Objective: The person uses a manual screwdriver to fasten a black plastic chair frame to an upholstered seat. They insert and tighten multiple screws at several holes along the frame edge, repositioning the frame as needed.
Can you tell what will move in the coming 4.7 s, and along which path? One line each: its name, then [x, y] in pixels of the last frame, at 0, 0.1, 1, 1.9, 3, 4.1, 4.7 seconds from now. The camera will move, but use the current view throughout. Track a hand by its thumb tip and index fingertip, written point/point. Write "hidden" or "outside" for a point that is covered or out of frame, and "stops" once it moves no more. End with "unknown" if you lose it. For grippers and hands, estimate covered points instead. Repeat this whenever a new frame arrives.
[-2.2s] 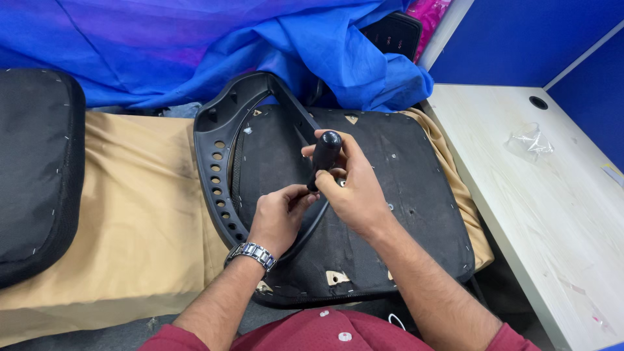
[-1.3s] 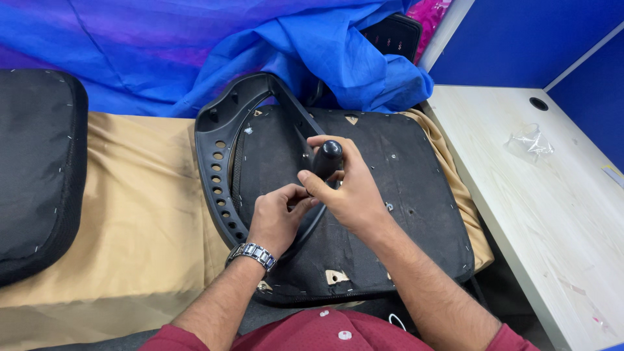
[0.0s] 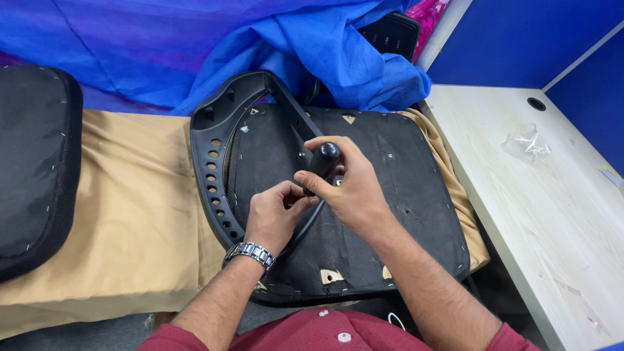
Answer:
right hand: [300, 179]/[312, 146] [304, 174]/[315, 136] [309, 171]/[317, 132] [308, 172]/[312, 132] [306, 172]/[310, 129] [314, 172]/[311, 130] [299, 179]/[310, 147]

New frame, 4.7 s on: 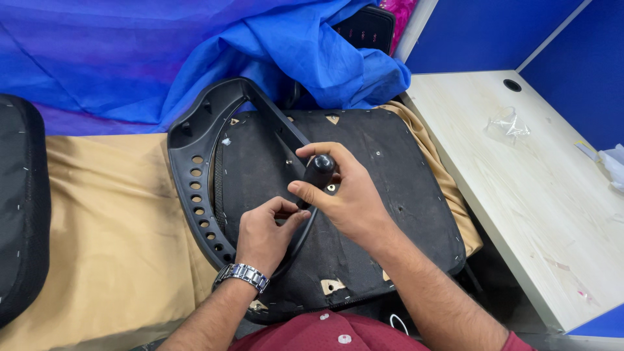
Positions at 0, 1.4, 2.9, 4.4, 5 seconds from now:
black-handled screwdriver: [315, 179] [316, 170] [298, 207] [297, 212] [368, 209]
left hand: [304, 214]/[296, 211] [305, 208]/[302, 202] [278, 228]/[276, 222] [282, 221]/[278, 221] [345, 218]/[339, 212]
right hand: [295, 190]/[303, 155] [308, 181]/[304, 140] [300, 225]/[299, 196] [301, 229]/[293, 209] [348, 204]/[341, 201]

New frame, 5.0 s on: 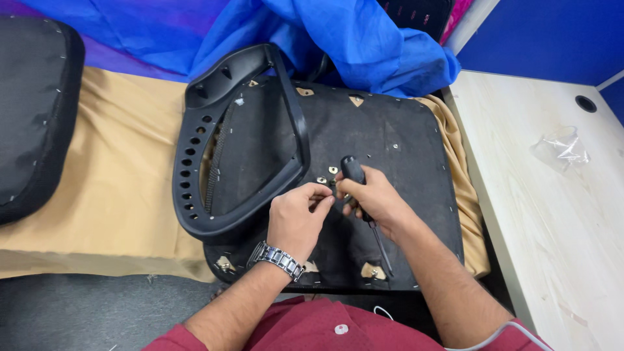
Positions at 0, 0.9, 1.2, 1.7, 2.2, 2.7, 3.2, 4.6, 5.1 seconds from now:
black-handled screwdriver: [361, 195] [361, 199] [318, 168] [216, 158] [211, 149] [202, 147] [202, 145] [178, 151] [185, 156]
left hand: [331, 198]/[328, 191] [317, 206]/[316, 204] [281, 220]/[281, 212] [184, 212]/[190, 205] [195, 213]/[200, 206] [203, 212]/[204, 202] [204, 214]/[205, 205] [209, 217]/[210, 212] [211, 217]/[210, 212]
right hand: [340, 185]/[336, 181] [344, 175]/[340, 172] [323, 128]/[314, 141] [197, 146]/[210, 130] [184, 149]/[198, 110] [172, 154]/[192, 104] [176, 155]/[186, 111] [161, 178]/[163, 142] [153, 183]/[162, 135]

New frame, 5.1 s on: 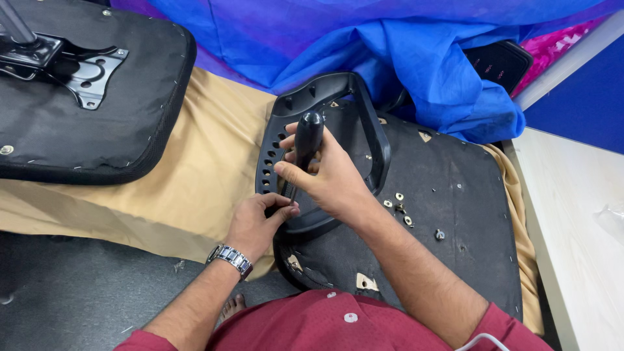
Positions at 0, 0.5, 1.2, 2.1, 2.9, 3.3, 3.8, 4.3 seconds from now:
right hand: [279, 168]/[290, 132] [283, 170]/[293, 149] [282, 162]/[291, 139] [282, 169]/[287, 135] [283, 170]/[289, 144] [285, 169]/[293, 138] [288, 160]/[294, 128] [296, 163]/[291, 127]

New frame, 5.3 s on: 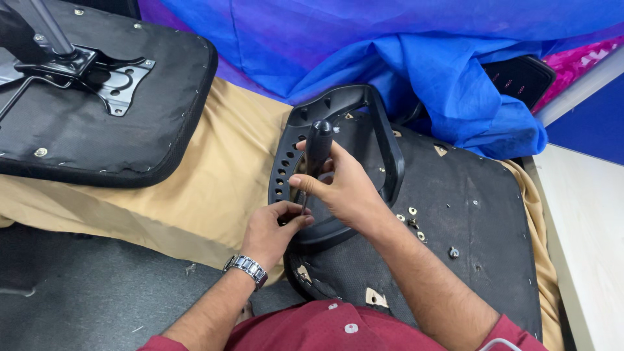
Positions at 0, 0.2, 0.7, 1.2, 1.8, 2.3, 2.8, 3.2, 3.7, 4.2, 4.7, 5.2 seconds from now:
black-handled screwdriver: [316, 158] [317, 156] [320, 157] [319, 165] [322, 158] [318, 159] [318, 162] [318, 160] [308, 160] stops
left hand: [309, 219]/[307, 214] [310, 219]/[309, 213] [310, 216]/[311, 213] [309, 221]/[306, 216] [310, 218]/[309, 213] [309, 218]/[307, 214] [305, 217]/[305, 213] [304, 217]/[303, 213] [306, 214]/[305, 210] [304, 212]/[305, 206] [303, 210]/[306, 203] [301, 205]/[305, 199]
right hand: [297, 183]/[303, 150] [300, 173]/[303, 138] [304, 172]/[308, 139] [298, 181]/[306, 155] [307, 168]/[313, 133] [297, 180]/[310, 150] [295, 182]/[301, 155] [294, 182]/[302, 158] [290, 181]/[298, 161] stops

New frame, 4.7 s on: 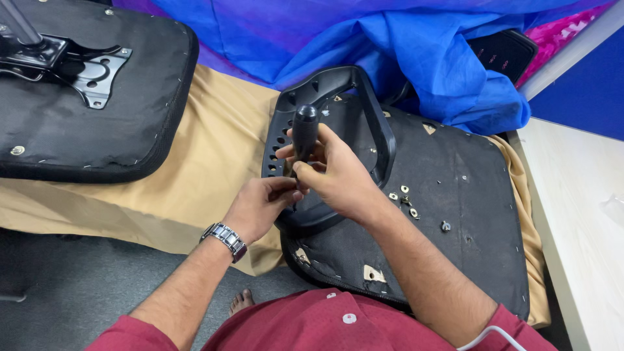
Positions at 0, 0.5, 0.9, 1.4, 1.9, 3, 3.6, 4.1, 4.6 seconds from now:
right hand: [291, 167]/[291, 138] [291, 165]/[292, 140] [292, 164]/[289, 133] [292, 168]/[291, 136] [291, 164]/[295, 138] [280, 178]/[286, 147] [285, 175]/[286, 145] [287, 167]/[294, 145] [298, 167]/[294, 140]

